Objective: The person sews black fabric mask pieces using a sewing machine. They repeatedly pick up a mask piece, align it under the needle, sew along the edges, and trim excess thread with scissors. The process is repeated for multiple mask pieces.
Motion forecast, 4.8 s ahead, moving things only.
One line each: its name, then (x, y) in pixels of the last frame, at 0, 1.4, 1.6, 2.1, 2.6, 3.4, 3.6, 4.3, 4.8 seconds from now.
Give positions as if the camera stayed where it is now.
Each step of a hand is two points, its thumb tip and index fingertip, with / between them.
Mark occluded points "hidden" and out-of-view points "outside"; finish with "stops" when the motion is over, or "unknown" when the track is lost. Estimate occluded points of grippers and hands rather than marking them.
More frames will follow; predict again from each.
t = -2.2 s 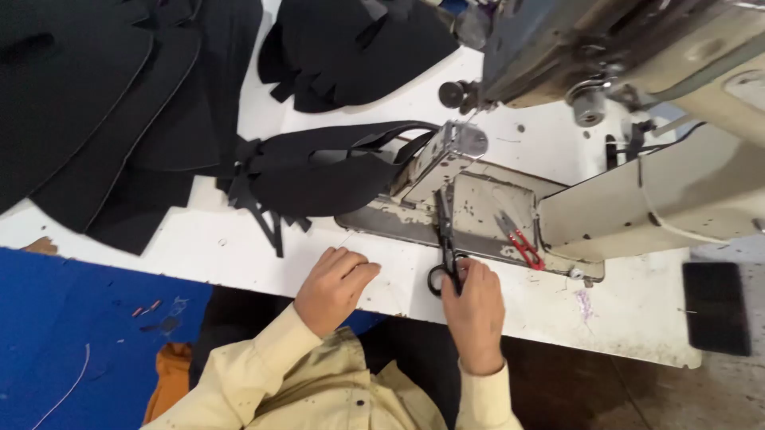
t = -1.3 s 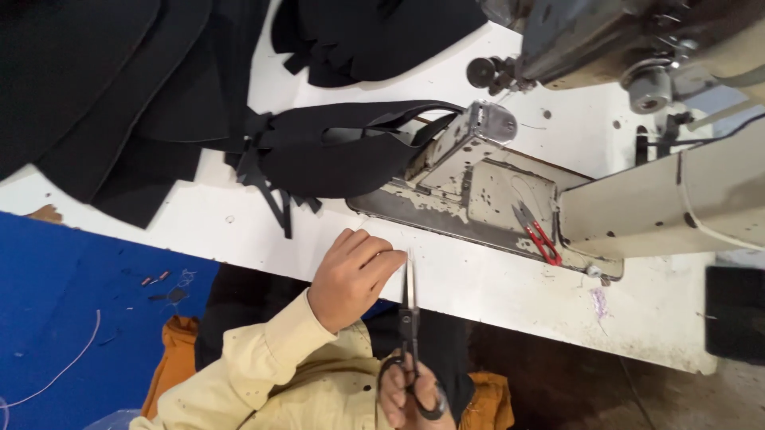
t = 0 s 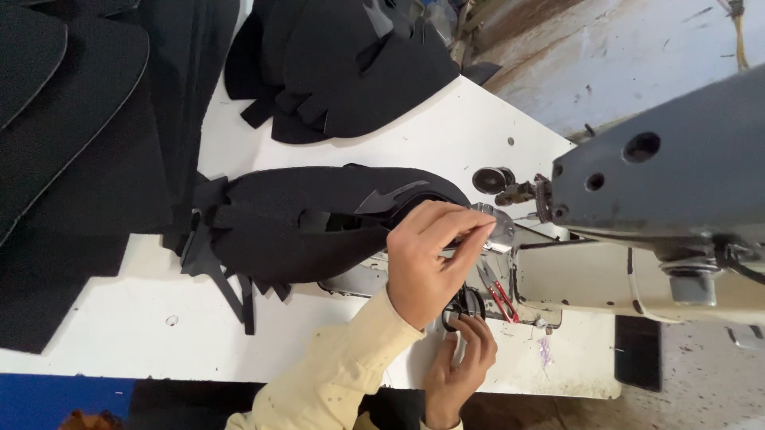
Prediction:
left hand: (488, 224)/(485, 215) (483, 229)/(488, 212) (484, 229)/(485, 211) (486, 231)/(486, 215) (486, 287)/(474, 275) (419, 369)/(430, 359) (414, 372)/(425, 361) (412, 372)/(425, 361) (420, 381)/(432, 371)
right hand: (451, 334)/(454, 321) (507, 230)/(513, 226) (505, 221)/(508, 228) (640, 336)/(639, 349) (478, 369)/(477, 372) outside/(532, 395) outside outside outside

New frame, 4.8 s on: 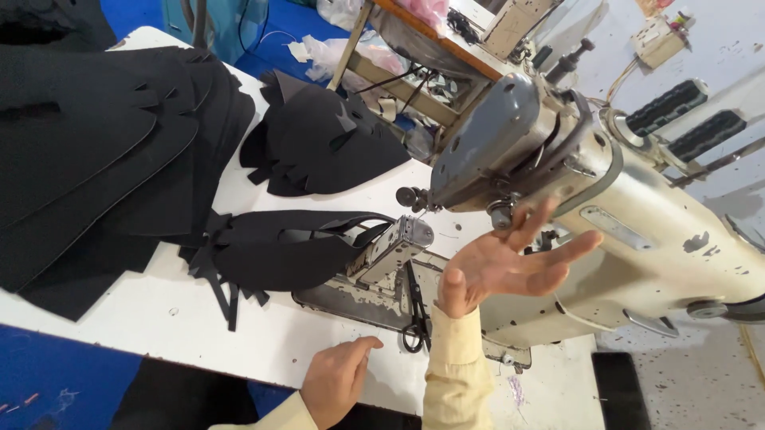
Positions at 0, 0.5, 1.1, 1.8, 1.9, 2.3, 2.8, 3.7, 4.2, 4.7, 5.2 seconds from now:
left hand: (366, 354)/(375, 343) (362, 354)/(371, 345) (367, 353)/(374, 346) (364, 356)/(373, 346) (365, 355)/(374, 344) (367, 359)/(377, 347) (366, 358)/(377, 347) (420, 321)/(421, 326) (411, 336)/(422, 331) (373, 385)/(372, 357) (376, 390)/(365, 365)
right hand: (456, 268)/(572, 273) (501, 216)/(580, 237) (482, 216)/(510, 211) (486, 204)/(514, 213) (487, 210)/(514, 211) (492, 200)/(520, 224) (395, 298)/(392, 290) (449, 420)/(448, 427) outside (524, 215)/(522, 218) (463, 194)/(449, 178)

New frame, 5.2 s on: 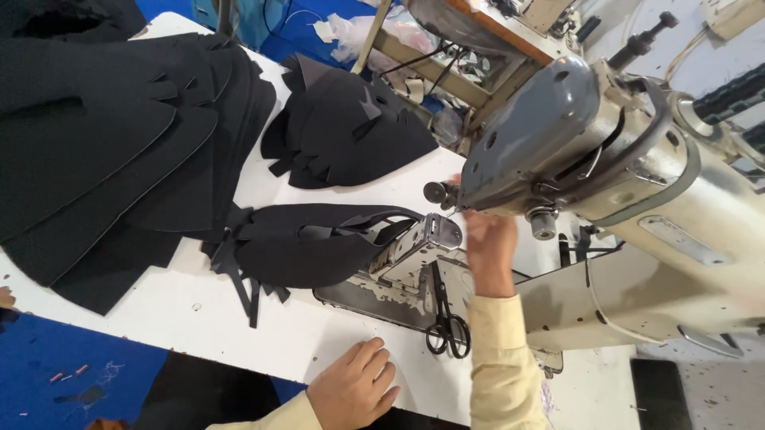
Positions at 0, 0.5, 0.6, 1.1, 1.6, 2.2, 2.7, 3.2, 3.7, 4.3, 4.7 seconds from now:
black fabric piece with grey trim: (316, 244) (316, 244) (316, 244) (316, 244) (316, 244) (338, 235) (385, 294) (402, 284) (391, 294) stops
roller presser foot: (436, 192) (437, 218) stops
left hand: (396, 396)/(386, 369) (392, 400)/(385, 375) (392, 400)/(386, 377) (388, 397)/(385, 382) (362, 359)/(362, 341) (368, 200)/(343, 191) (385, 243)/(388, 228) (396, 251)/(398, 239) (415, 239)/(407, 224) (418, 240)/(411, 222) (395, 277)/(385, 234)
right hand: (495, 191)/(480, 172) (498, 231)/(518, 219) (519, 244)/(554, 239) (535, 221)/(556, 223) (404, 365)/(406, 353) (394, 372)/(391, 364) (383, 378)/(395, 357) (436, 329)/(452, 306) (519, 330)/(547, 322) (454, 233)/(467, 216) (453, 233)/(466, 218)

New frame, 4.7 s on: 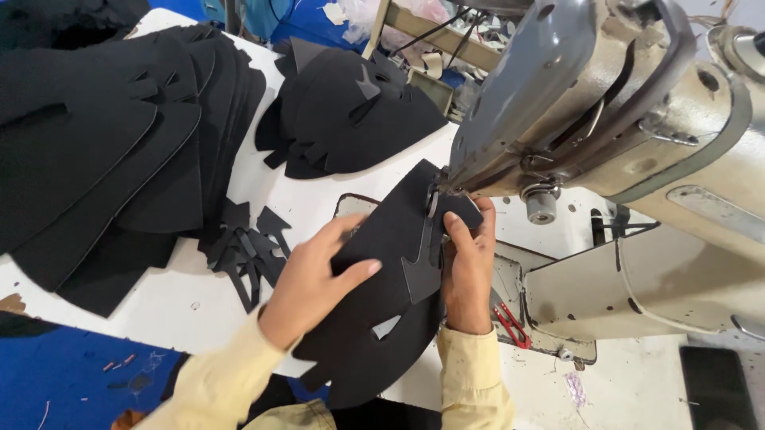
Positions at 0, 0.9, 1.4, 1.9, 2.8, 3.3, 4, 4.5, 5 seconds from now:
black fabric piece with grey trim: (382, 287) (379, 270) (378, 268) (373, 266) (367, 251) (360, 206) (392, 187) (387, 181) (387, 181)
left hand: (378, 268)/(368, 220) (368, 244)/(364, 204) (344, 281)/(331, 237) (335, 277)/(324, 239) (331, 242)/(327, 202) (341, 180)/(353, 140) (375, 145)/(399, 126) (339, 290)/(335, 260) (362, 239)/(325, 208)
right hand: (451, 215)/(466, 197) (452, 203)/(463, 179) (473, 254)/(476, 248) (440, 249)/(457, 243) (439, 231)/(460, 200) (437, 226)/(459, 192) (646, 330)/(719, 313) unknown

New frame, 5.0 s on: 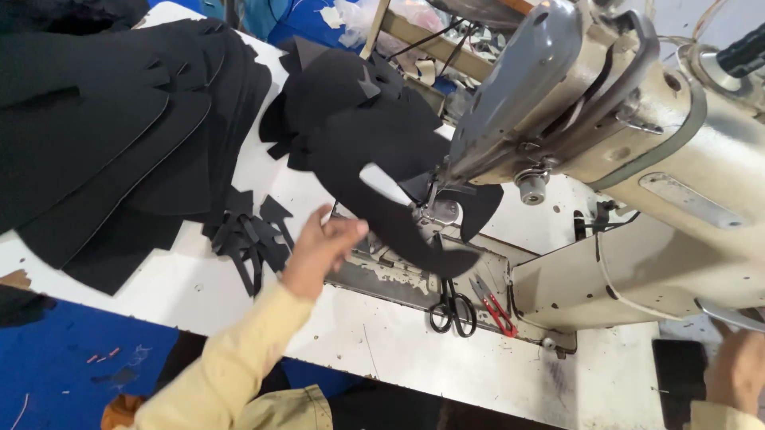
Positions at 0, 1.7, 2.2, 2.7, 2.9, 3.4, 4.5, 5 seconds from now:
plain black fabric piece: hidden outside (80, 150) (362, 338) (408, 368) (422, 342) (413, 340) (406, 347)
small dark grey trim strip: hidden hidden hidden hidden hidden (302, 360) (382, 363) (382, 360)
left hand: (359, 230)/(323, 202) (111, 140)/(36, 105) (176, 213)/(133, 202) (315, 263)/(299, 245) (275, 220)/(251, 206) (316, 346)/(323, 337) (380, 360)/(368, 359) (380, 356)/(365, 343)

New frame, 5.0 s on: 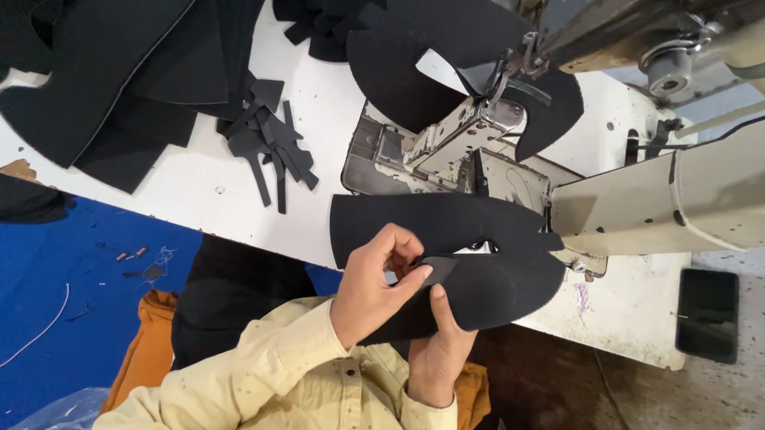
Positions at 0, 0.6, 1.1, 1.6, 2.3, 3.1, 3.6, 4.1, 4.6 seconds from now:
plain black fabric piece: (452, 260) (449, 262) (448, 261) (446, 262) (446, 260) (486, 240) (501, 155) (501, 144) (483, 155)
small dark grey trim strip: (430, 271) (422, 282) (418, 287) (417, 286) (418, 284) (436, 252) (468, 133) stops
left hand: (427, 267)/(412, 254) (424, 278)/(422, 263) (423, 278)/(416, 270) (417, 279)/(417, 268) (421, 282)/(419, 263) (452, 227)/(440, 223) (486, 102)/(479, 107) (490, 95)/(484, 99) (490, 96)/(479, 99)
right hand: (438, 290)/(462, 271) (436, 294)/(460, 273) (437, 291)/(456, 274) (438, 291)/(456, 275) (434, 292)/(457, 274) (463, 270)/(488, 244) (502, 162)/(512, 138) (702, 213)/(720, 189) (577, 166)/(603, 119)

